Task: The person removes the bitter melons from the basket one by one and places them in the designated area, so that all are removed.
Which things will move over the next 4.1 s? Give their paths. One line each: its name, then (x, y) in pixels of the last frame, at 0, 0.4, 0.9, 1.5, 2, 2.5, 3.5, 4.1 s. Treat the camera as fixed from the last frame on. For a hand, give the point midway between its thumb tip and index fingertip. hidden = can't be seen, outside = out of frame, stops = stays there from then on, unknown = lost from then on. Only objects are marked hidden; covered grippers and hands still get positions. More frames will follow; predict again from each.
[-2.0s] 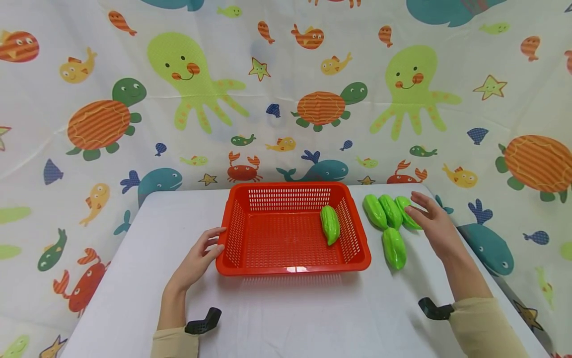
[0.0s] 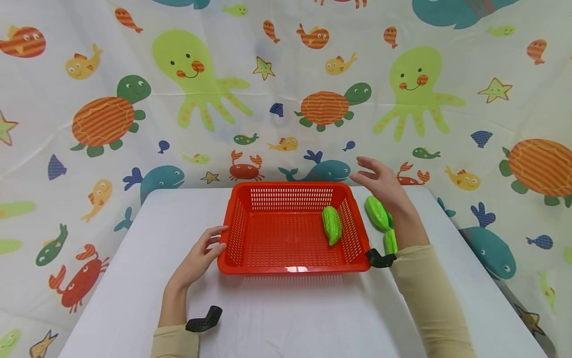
right hand: (349, 166) (338, 171) (327, 175) (321, 186) (318, 194) (317, 203) (314, 217) (311, 221)

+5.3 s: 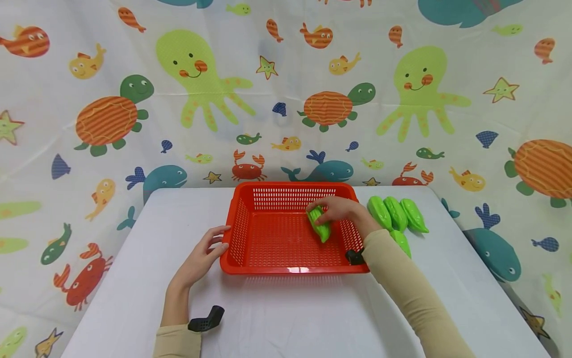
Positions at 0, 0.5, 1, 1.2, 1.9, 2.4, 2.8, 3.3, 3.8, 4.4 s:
green bitter melon: (319, 223) (318, 215) (319, 208) (322, 203) (338, 188) (351, 186) (370, 197) (387, 209) (395, 215) (408, 220)
right hand: (306, 218) (305, 208) (307, 201) (311, 196) (329, 177) (343, 176) (363, 185) (382, 197) (391, 204) (404, 210)

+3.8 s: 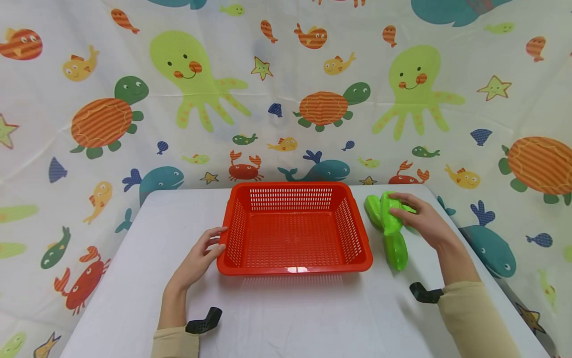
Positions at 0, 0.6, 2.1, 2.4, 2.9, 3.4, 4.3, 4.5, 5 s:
green bitter melon: (391, 214) (404, 218) (419, 240) (419, 245) stops
right hand: (387, 202) (400, 208) (415, 233) (414, 237) (411, 240) unknown

